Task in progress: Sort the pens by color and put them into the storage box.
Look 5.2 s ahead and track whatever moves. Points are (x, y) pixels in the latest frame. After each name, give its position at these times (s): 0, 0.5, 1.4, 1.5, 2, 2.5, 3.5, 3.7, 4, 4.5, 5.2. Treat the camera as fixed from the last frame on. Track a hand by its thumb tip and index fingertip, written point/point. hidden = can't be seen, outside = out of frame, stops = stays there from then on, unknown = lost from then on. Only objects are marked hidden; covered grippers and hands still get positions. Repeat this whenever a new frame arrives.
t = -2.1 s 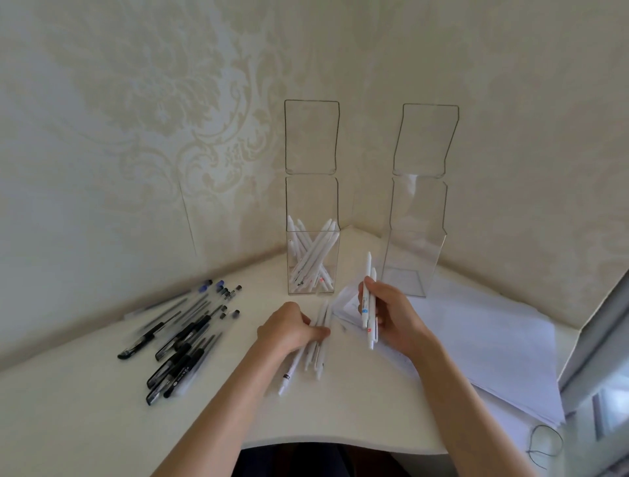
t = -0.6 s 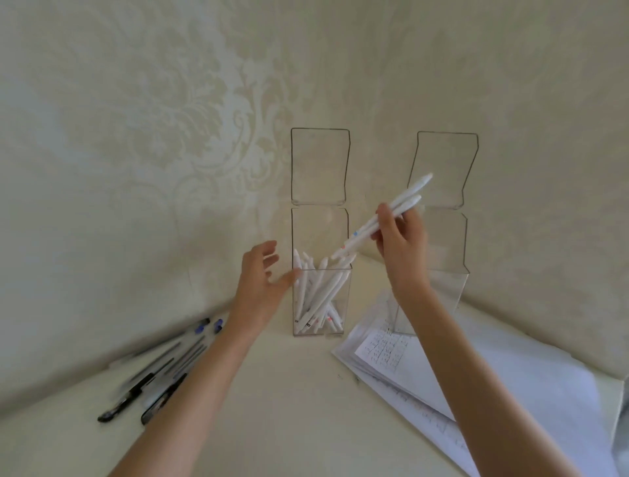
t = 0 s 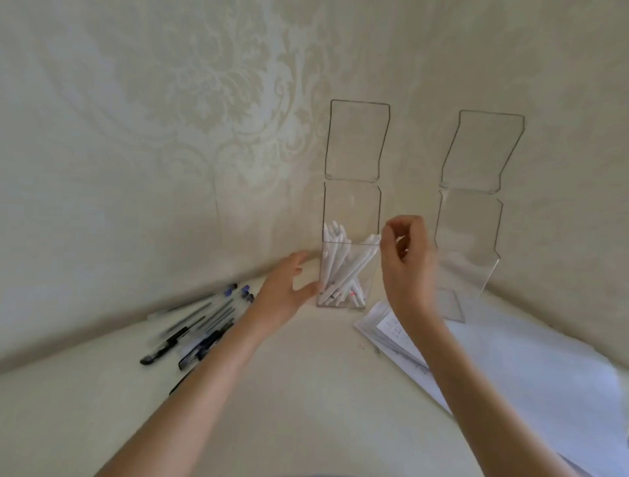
bunch of black and clear pens: (174, 334) (181, 320) (224, 365) (223, 363) (198, 332) (371, 228) hidden hidden hidden hidden hidden
bunch of black and clear pens: hidden hidden (299, 360) (293, 358) (306, 349) (446, 236) (452, 282) (452, 282) (452, 282) (452, 282) hidden
bunch of clear pens with blue and black ends: hidden hidden hidden hidden (248, 335) (248, 335) (248, 335) (248, 335) (242, 334) (256, 340) (367, 209)
bunch of black gel pens: hidden hidden hidden hidden (283, 349) (283, 349) (283, 349) (283, 349) (287, 350) (295, 355) (433, 239)
left hand: (323, 281)/(308, 251) (202, 315)/(206, 300) (252, 344)/(218, 356) (250, 341)/(216, 350) (216, 313)/(220, 332) (378, 198)/(377, 214) (320, 289)/(321, 282) (261, 314)/(252, 300) (263, 329)/(236, 337) (265, 325)/(251, 334) (375, 225)/(383, 220)
right hand: (387, 228)/(385, 227) (212, 358)/(212, 327) (279, 346)/(317, 350) (272, 346)/(317, 336) (288, 333)/(305, 341) (455, 228)/(449, 238) (344, 303)/(340, 301) (287, 327)/(308, 338) (275, 339)/(297, 342) (278, 349)/(300, 347) (423, 241)/(424, 246)

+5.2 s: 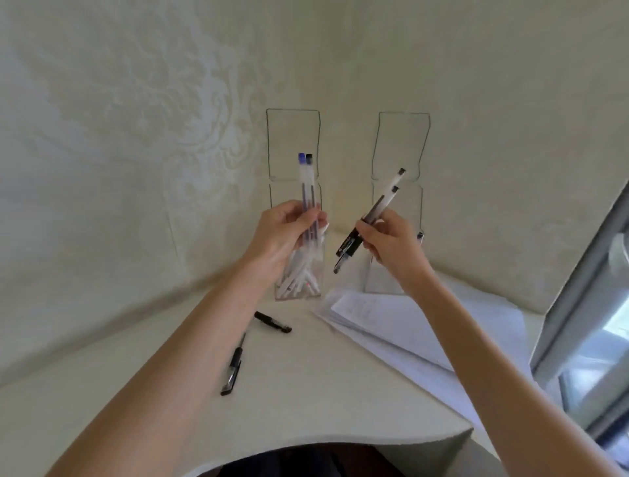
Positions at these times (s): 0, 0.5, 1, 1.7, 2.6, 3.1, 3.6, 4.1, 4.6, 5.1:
bunch of clear pens with blue and black ends: (309, 202) (396, 217) (390, 250) (390, 250) hidden hidden hidden hidden hidden hidden
bunch of black gel pens: (368, 222) (411, 212) (402, 246) (402, 246) hidden hidden hidden hidden hidden hidden
pair of clear pens with blue and black ends: hidden hidden (222, 347) (208, 351) (264, 264) (396, 177) (390, 240) hidden hidden hidden
pair of black gel pens: (251, 342) (251, 342) (251, 342) (272, 317) (326, 276) (437, 181) (401, 242) hidden hidden hidden
left hand: (314, 214)/(321, 209) (406, 198)/(393, 187) (285, 273)/(284, 267) (223, 327)/(209, 340) (264, 232)/(273, 252) (406, 171)/(397, 176) (352, 192)/(341, 181) (312, 252)/(272, 215) (305, 253)/(273, 213) (309, 253)/(275, 221)
right hand: (358, 224)/(359, 228) (415, 193)/(421, 196) (323, 278)/(322, 283) (284, 326)/(289, 300) (322, 251)/(318, 269) (427, 172)/(428, 183) (404, 197)/(410, 190) (321, 178)/(321, 154) (335, 217)/(324, 179) (312, 225)/(325, 211)

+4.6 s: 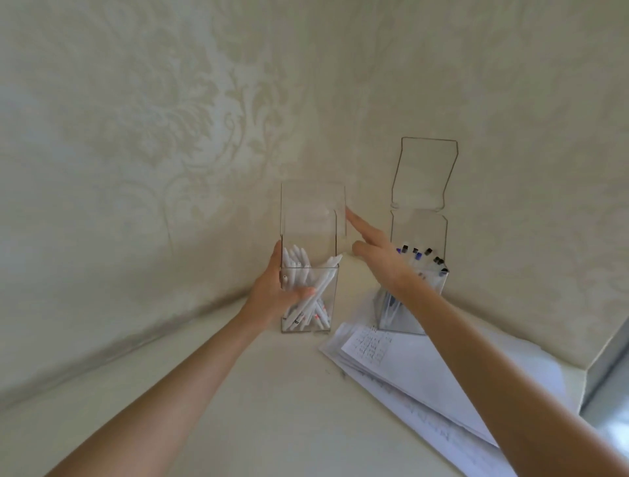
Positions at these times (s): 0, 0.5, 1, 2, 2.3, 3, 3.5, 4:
clear lidded box for white pens: (310, 270) (311, 271) (314, 264) (309, 269) (307, 268) (254, 266) stops
left hand: (315, 286)/(282, 240) (319, 287)/(284, 248) (324, 276)/(287, 206) (309, 302)/(295, 273) (319, 297)/(281, 261) (268, 312)/(215, 287) (419, 299)/(386, 254) (390, 297)/(362, 258)
right hand: (350, 250)/(339, 207) (324, 258)/(339, 241) (323, 278)/(347, 242) (341, 297)/(351, 280) (340, 325)/(331, 285) (323, 317)/(317, 286) (427, 303)/(429, 272) (361, 257)/(362, 238)

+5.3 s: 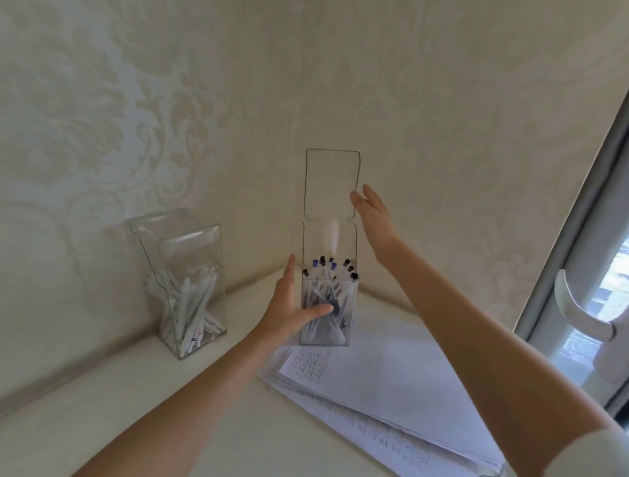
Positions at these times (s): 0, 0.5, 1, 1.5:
clear lidded box for dark pens: (328, 283) (331, 284) (306, 290) (244, 271)
left hand: (332, 305)/(294, 253) (336, 311)/(301, 261) (300, 319)/(282, 287) (199, 319)/(152, 288)
right hand: (350, 194)/(359, 188) (339, 278)/(355, 232) (310, 292)/(312, 272) (254, 272)/(262, 259)

